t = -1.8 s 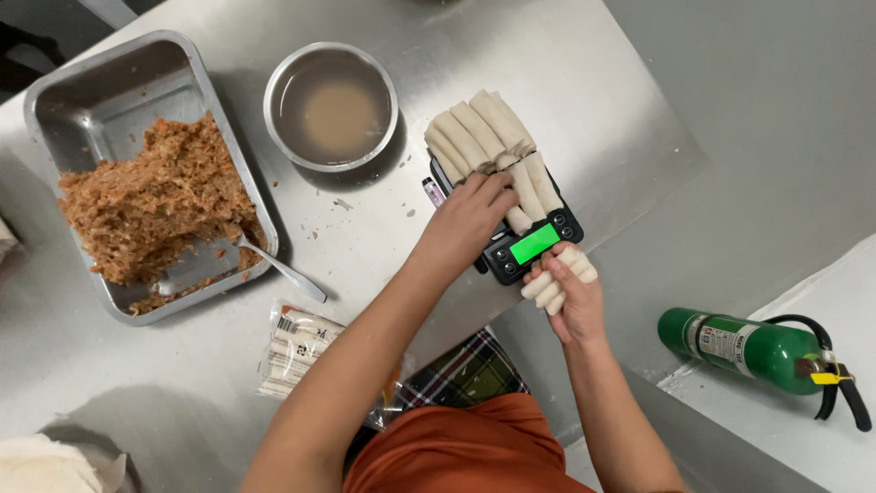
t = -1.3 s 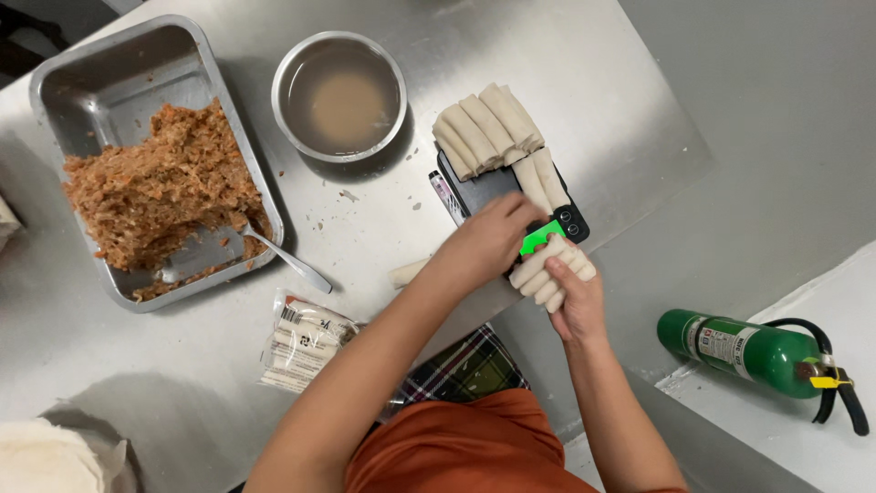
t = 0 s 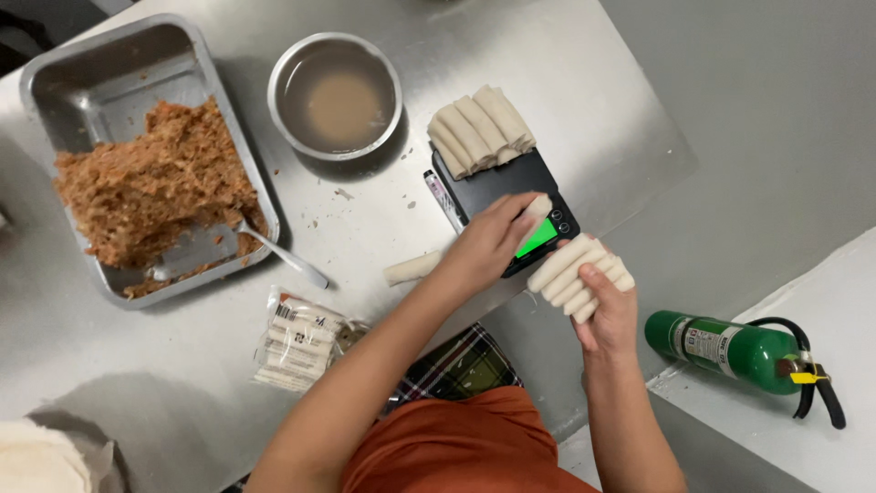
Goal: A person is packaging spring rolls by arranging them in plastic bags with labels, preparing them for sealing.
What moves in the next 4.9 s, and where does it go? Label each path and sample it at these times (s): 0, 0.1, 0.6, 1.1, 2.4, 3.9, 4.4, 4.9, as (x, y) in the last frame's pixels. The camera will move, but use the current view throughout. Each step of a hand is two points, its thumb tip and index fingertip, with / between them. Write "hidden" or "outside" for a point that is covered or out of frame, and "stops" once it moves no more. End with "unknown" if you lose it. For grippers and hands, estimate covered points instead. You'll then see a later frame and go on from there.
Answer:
bunch of spring rolls: (580, 277) (557, 285) (389, 378) (341, 345) hidden hidden hidden hidden
printed plastic bag with spring rolls: (307, 342) (307, 342) (307, 342) (307, 342) (351, 348) (233, 381) (224, 398) outside
left hand: (533, 228)/(542, 209) (501, 247)/(520, 221) (412, 437)/(332, 343) (331, 444)/(265, 348) (298, 379)/(270, 350) (247, 482)/(214, 476) (245, 476)/(264, 484) outside
right hand: (588, 276)/(586, 248) (568, 284)/(566, 254) (416, 426)/(392, 319) (366, 369)/(414, 318) (418, 378)/(423, 325) (279, 476)/(241, 414) (315, 419)/(299, 421) (307, 426)/(299, 429)

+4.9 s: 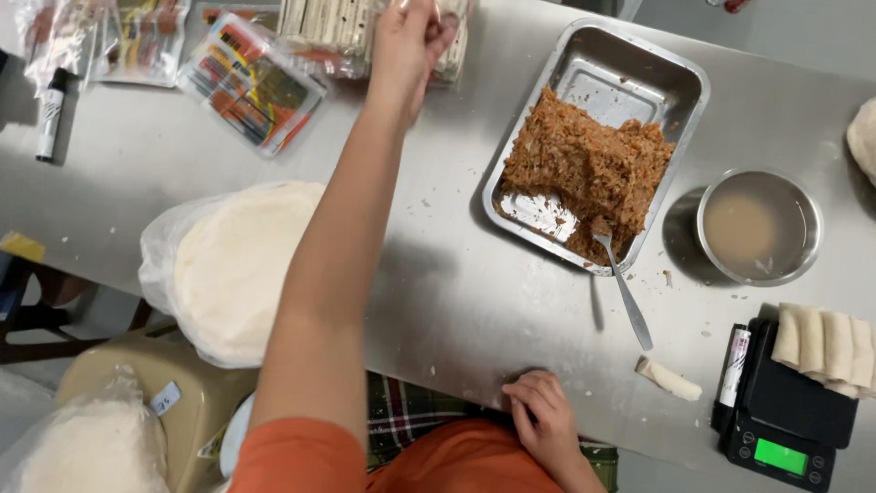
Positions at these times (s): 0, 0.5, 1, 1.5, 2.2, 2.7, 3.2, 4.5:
empty printed plastic bag: hidden (254, 73) (274, 73) (531, 362) (528, 328) (528, 328) (522, 316) (521, 314)
white marker with black cap: (731, 375) (731, 375) (731, 375) (745, 353) (622, 478) outside (560, 351) (570, 352)
left hand: (428, 3)/(435, 24) (300, 97)/(277, 112) (272, 97)/(268, 115) (479, 377)/(478, 362) (536, 452)/(577, 426) (478, 449)/(470, 444) (481, 376)/(479, 359) (478, 377)/(481, 359)
right hand: (517, 402)/(507, 398) (519, 401)/(510, 397) (521, 409)/(510, 403) (708, 391)/(724, 371) (622, 454)/(610, 459) outside (509, 339)/(523, 345) (523, 338)/(531, 350)

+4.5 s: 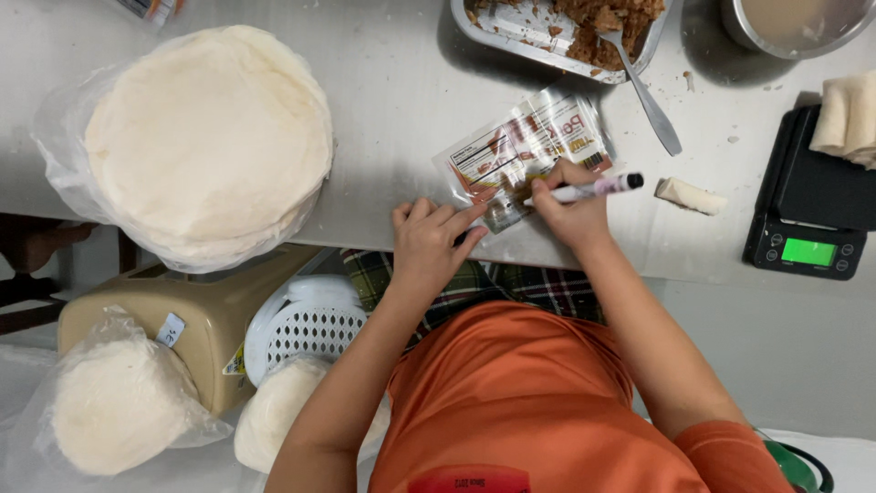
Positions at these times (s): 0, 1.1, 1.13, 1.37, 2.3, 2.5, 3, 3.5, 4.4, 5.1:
white marker with black cap: (586, 190) (597, 186) (597, 186) (596, 188) (611, 193) (573, 211) (573, 210) (634, 171) (630, 171) (658, 215)
right hand: (529, 190)/(540, 201) (538, 183)/(554, 195) (539, 183)/(554, 197) (541, 183)/(555, 196) (545, 193)/(559, 203) (521, 210)/(535, 220) (524, 204)/(540, 217) (571, 173)/(588, 186) (564, 175)/(583, 185) (585, 203)/(603, 204)

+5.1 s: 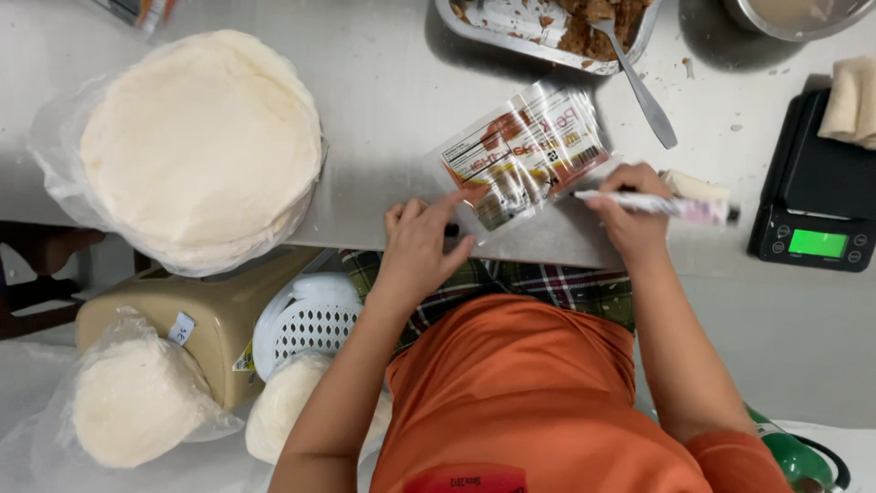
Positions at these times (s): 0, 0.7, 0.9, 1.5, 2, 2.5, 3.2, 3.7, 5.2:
empty printed plastic bag: (523, 157) (527, 160) (527, 160) (545, 159) (476, 160) (466, 205) (471, 197) (587, 224) (621, 284)
white marker with black cap: (654, 205) (620, 301) (672, 340) (746, 154) (738, 145) stops
left hand: (472, 244)/(470, 209) (559, 319)/(559, 300) (597, 345)/(595, 327) (518, 148)/(508, 142) (437, 197)/(435, 192) (501, 308)/(503, 310) (533, 248)/(532, 245) (621, 343)/(621, 338) (580, 292)/(561, 244)
right hand: (579, 194)/(599, 195) (598, 291)/(566, 299) (634, 323)/(605, 337) (752, 210)/(767, 151) (748, 230)/(704, 195) (534, 271)/(527, 247) (570, 268)/(549, 258) (601, 219)/(574, 184) (638, 256)/(587, 200)

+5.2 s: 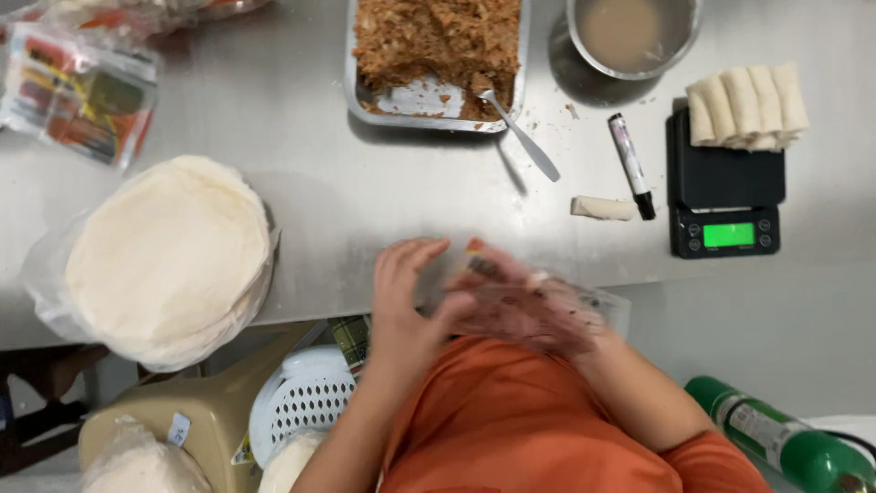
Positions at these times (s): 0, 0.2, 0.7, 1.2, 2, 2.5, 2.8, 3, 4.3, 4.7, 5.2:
empty printed plastic bag: (527, 301) (444, 278) (388, 218) (388, 218) (374, 225) (360, 216) stops
stack of spring rolls: (746, 107) (746, 107) (746, 107) (740, 127) (506, 226) stops
single spring roll: (604, 208) (604, 208) (604, 208) (604, 208) (604, 208) (604, 208) (592, 236) (582, 315) (738, 157) stops
bunch of spring rolls: hidden hidden hidden hidden hidden hidden hidden hidden hidden (529, 268) (567, 320)
left hand: (487, 314)/(464, 275) (374, 251)/(373, 255) (654, 248)/(635, 153) (731, 197)/(734, 106) (362, 252)/(353, 229) (451, 253)/(460, 239) (470, 271)/(483, 259) (528, 295)/(549, 287) (483, 246)/(484, 240) (519, 291)/(500, 250) (512, 289)/(538, 277)
right hand: (541, 274)/(497, 235) (506, 299)/(446, 271) (761, 222)/(831, 132) (745, 190)/(750, 115) (791, 279)/(761, 241) (643, 242)/(641, 208) (600, 258)/(590, 235) (591, 328)/(570, 308) (532, 232)/(538, 195) (539, 271)/(525, 238) (553, 306)/(544, 291)

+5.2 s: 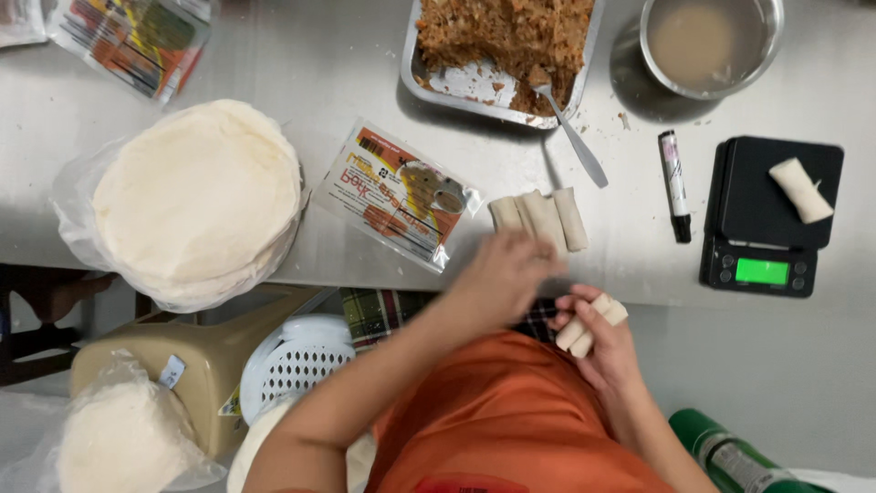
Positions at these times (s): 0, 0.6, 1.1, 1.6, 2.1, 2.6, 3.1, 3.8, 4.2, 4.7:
bunch of spring rolls: (591, 325) (568, 293) (563, 291) (573, 298) (570, 278) (590, 307) (579, 273) (315, 257) (455, 199) (501, 269)
left hand: (545, 285)/(575, 277) (550, 312)/(557, 281) (525, 265)/(523, 245) (529, 245)/(545, 239) (535, 264)/(537, 234) (550, 284)/(575, 267) (526, 240)/(545, 201) (316, 297)/(262, 227) (451, 286)/(414, 204) (408, 291)/(408, 283)
right hand: (579, 309)/(572, 293) (551, 291)/(547, 257) (546, 281)/(547, 270) (560, 294)/(559, 271) (558, 270)/(558, 244) (585, 293)/(589, 293) (574, 270)/(574, 235) (377, 318)/(394, 215) (452, 249)/(498, 198) (507, 319)/(536, 251)

